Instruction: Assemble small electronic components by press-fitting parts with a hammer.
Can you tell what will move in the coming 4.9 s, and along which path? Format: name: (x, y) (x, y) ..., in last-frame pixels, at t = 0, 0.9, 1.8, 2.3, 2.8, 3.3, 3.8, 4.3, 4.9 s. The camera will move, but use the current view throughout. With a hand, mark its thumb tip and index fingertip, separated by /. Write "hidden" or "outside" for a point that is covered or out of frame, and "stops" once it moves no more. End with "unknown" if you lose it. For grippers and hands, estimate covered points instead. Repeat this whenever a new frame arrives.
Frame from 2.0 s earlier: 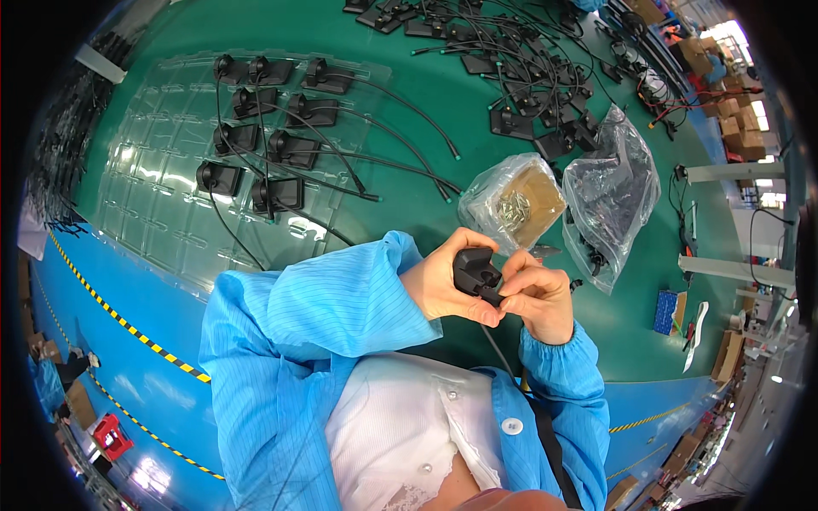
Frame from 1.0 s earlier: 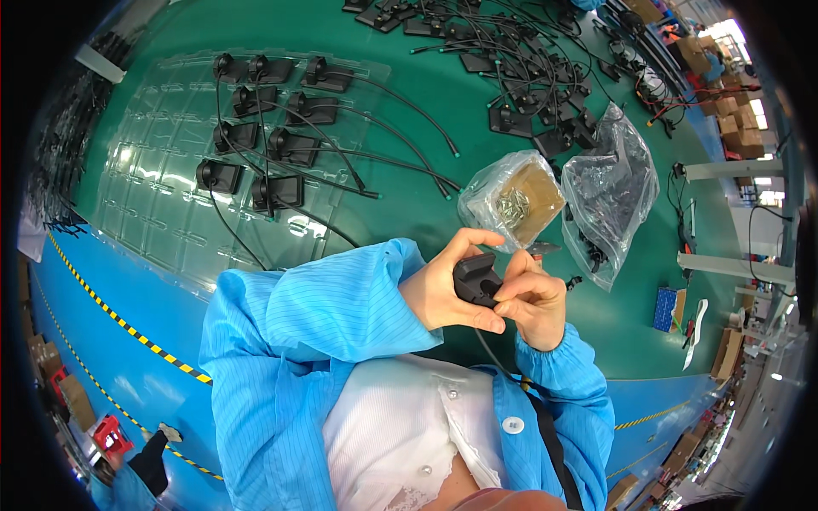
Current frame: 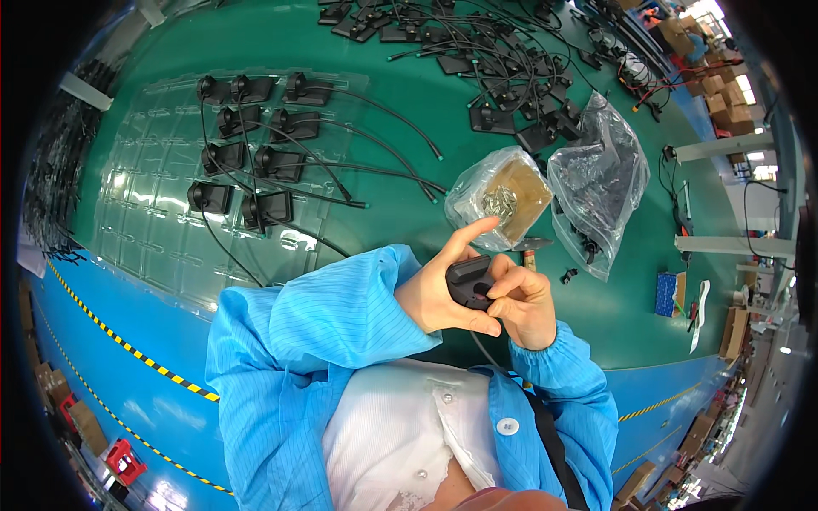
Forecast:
black display unit with cable: (470, 282) (451, 307) (442, 299) (439, 295) (447, 310) (445, 328) (446, 322) (461, 303) (427, 296)
small black plastic clamp piece: (487, 300) (473, 305) (466, 282) (460, 276) hidden hidden hidden hidden (451, 289)
left hand: (493, 329)/(497, 223) (471, 316)/(481, 273) (469, 299)/(468, 271) (468, 291)/(467, 266) (472, 294)/(478, 278) (476, 310)/(477, 292) (480, 314)/(484, 288) (485, 294)/(493, 269) (454, 306)/(458, 272)
right hand: (484, 307)/(492, 294) (474, 313)/(466, 297) (478, 287)/(456, 277) (474, 284)/(455, 268) (470, 291)/(449, 256) (469, 303)/(443, 267) (479, 296)/(450, 265) (477, 294)/(454, 280) (440, 316)/(422, 316)

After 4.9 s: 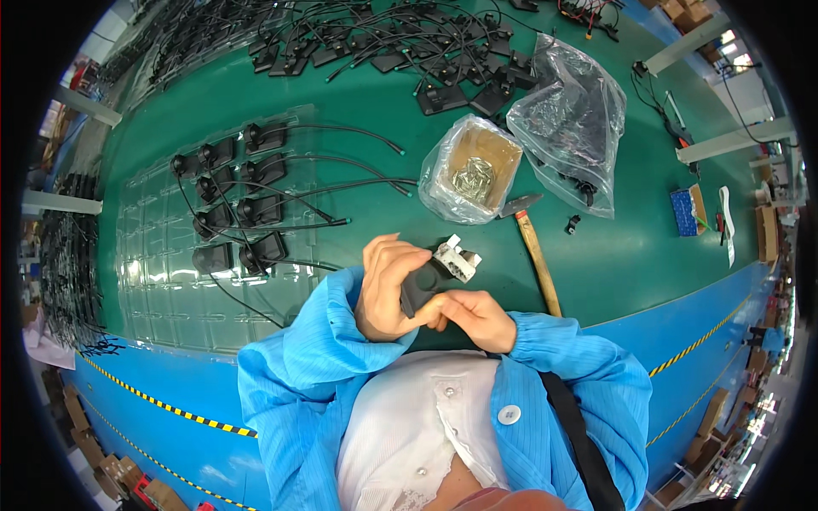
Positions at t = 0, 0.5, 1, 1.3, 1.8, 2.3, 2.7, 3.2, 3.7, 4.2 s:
black display unit with cable: (421, 287) (441, 259) (442, 261) (445, 261) (448, 261) stops
small black plastic clamp piece: (435, 275) (453, 251) (452, 252) (454, 252) stops
left hand: (446, 289)/(433, 256) (459, 261)/(451, 231) (459, 261)/(449, 238) (460, 261)/(450, 238) (464, 260)/(453, 239) (467, 258)/(454, 234) (471, 262)/(455, 234) stops
right hand: (443, 302)/(428, 307) (419, 319)/(416, 339) (487, 181)/(481, 172) (471, 183)/(467, 179) (487, 178)/(489, 176) (474, 254)/(473, 253) (472, 259)/(471, 257) (466, 260)/(460, 256) (478, 257)/(475, 250) (474, 263)/(472, 257)

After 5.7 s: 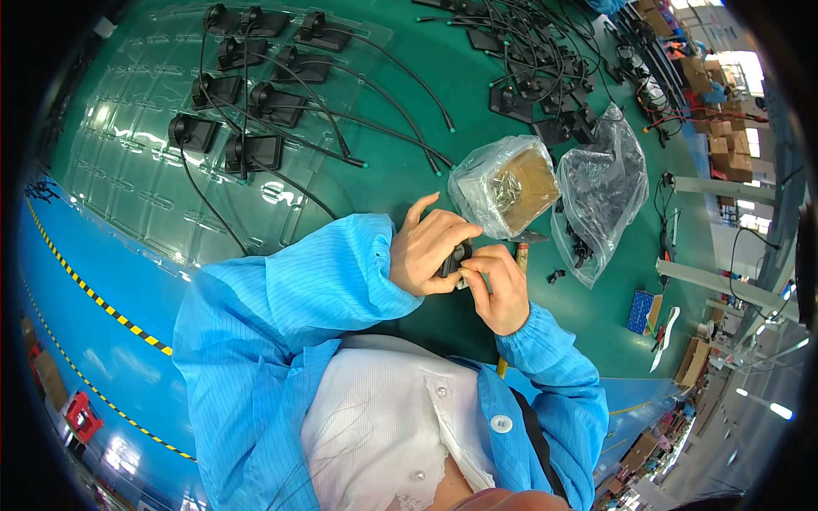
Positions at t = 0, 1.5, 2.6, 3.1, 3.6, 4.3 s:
hammer with wooden handle: (521, 259) (521, 259) (544, 342) (557, 345) (521, 310) (534, 315)
right hand: (465, 275)/(468, 267) (459, 277)/(467, 269) (543, 354)/(549, 328) (524, 345)/(529, 320) (517, 338)/(522, 308) (522, 335)/(534, 303)

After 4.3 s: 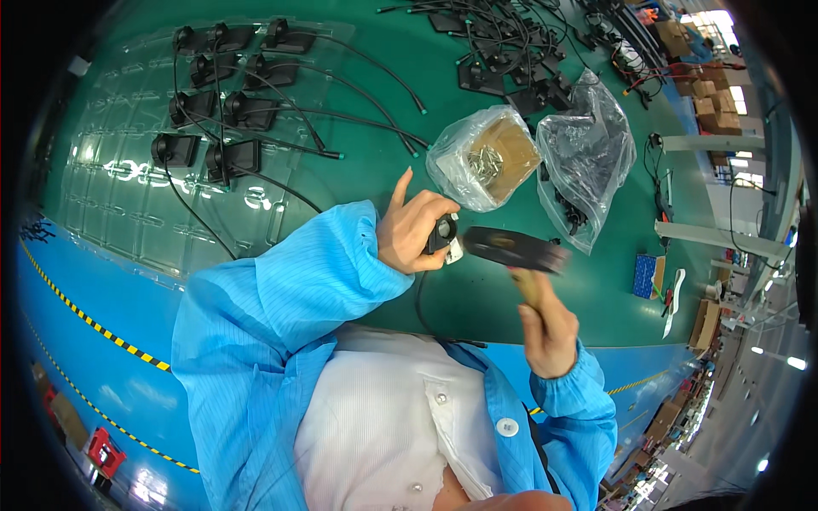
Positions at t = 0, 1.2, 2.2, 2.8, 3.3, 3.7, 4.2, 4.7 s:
black display unit with cable: (440, 234) (123, 189) hidden (166, 78) stops
black display unit with cable: (481, 78) (481, 78) (481, 78) (476, 86) outside (329, 191) (354, 214) (426, 225)
hammer with wooden handle: (529, 284) (545, 274) (532, 280) stops
small black plastic clamp piece: hidden hidden hidden hidden (569, 198) (489, 169) (446, 140) (458, 195)
left hand: (441, 246)/(455, 210) (116, 178)/(115, 174) outside (467, 95)/(469, 69) outside (319, 104)/(364, 110) (394, 184)/(385, 131) (462, 247)/(443, 160)
right hand: (520, 307)/(527, 271) (530, 297)/(535, 276) (558, 237)/(559, 226) (549, 212)/(552, 208) (570, 212)/(578, 199) (514, 182)/(517, 154) (452, 155)/(443, 134) (476, 223)/(473, 198)

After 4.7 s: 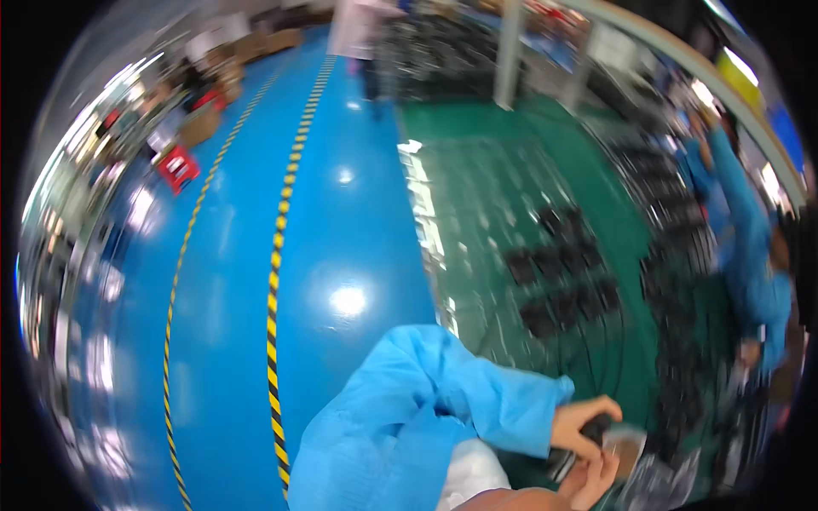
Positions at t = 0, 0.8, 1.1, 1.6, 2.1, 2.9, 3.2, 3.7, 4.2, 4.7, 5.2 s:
black display unit with cable: (593, 432) (583, 458) (584, 457) (576, 461) (580, 461) (548, 472) (550, 475) (566, 468) (560, 467) (556, 447) (568, 452)
small black plastic clamp piece: (604, 436) (569, 482) (573, 478) (570, 478) (570, 478) (546, 481) (547, 481) (561, 471) (554, 470) (559, 454) (562, 457)
left hand: (588, 457)/(617, 415) (551, 494)/(604, 440) (555, 489)/(600, 439) (552, 487)/(587, 450) (558, 485)/(591, 447) (530, 485)/(571, 472) (541, 485)/(575, 476) (550, 480)/(578, 465) (551, 474)/(573, 466) (549, 465)/(568, 447) (553, 466)/(573, 449)
right hand: (595, 457)/(603, 446) (564, 485)/(579, 484) (564, 482)/(579, 483) (561, 484)/(572, 483) (568, 482)/(574, 485) (546, 486)/(544, 476) (552, 483)/(548, 476) (561, 478)/(558, 469) (563, 471)/(561, 463) (514, 466)/(504, 461) (519, 482)/(509, 483)

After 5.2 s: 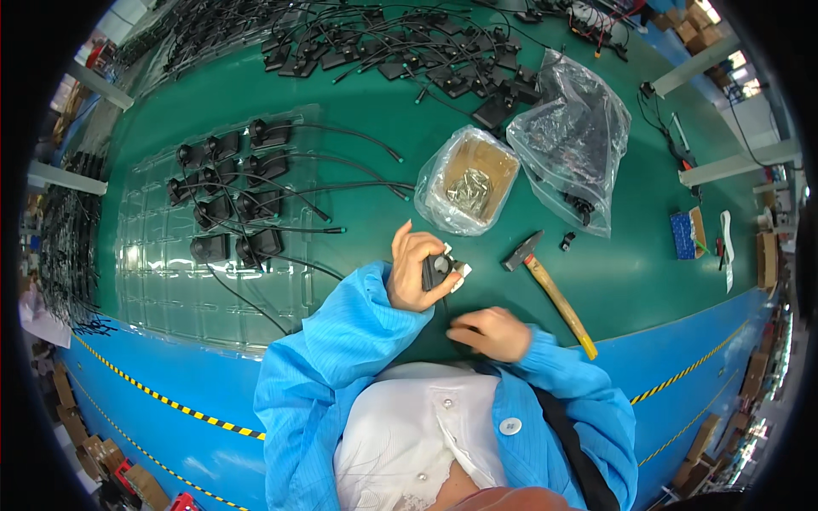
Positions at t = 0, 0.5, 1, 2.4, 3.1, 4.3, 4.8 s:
small metal pin: hidden hidden (476, 178) (457, 275) (470, 269) (460, 279) (459, 281)
right hand: (460, 321)/(459, 327) (473, 185)/(475, 180) (484, 179)/(481, 175) (468, 276)/(479, 281) (489, 278)/(478, 270) (464, 276)/(463, 271) (459, 279)/(458, 274)

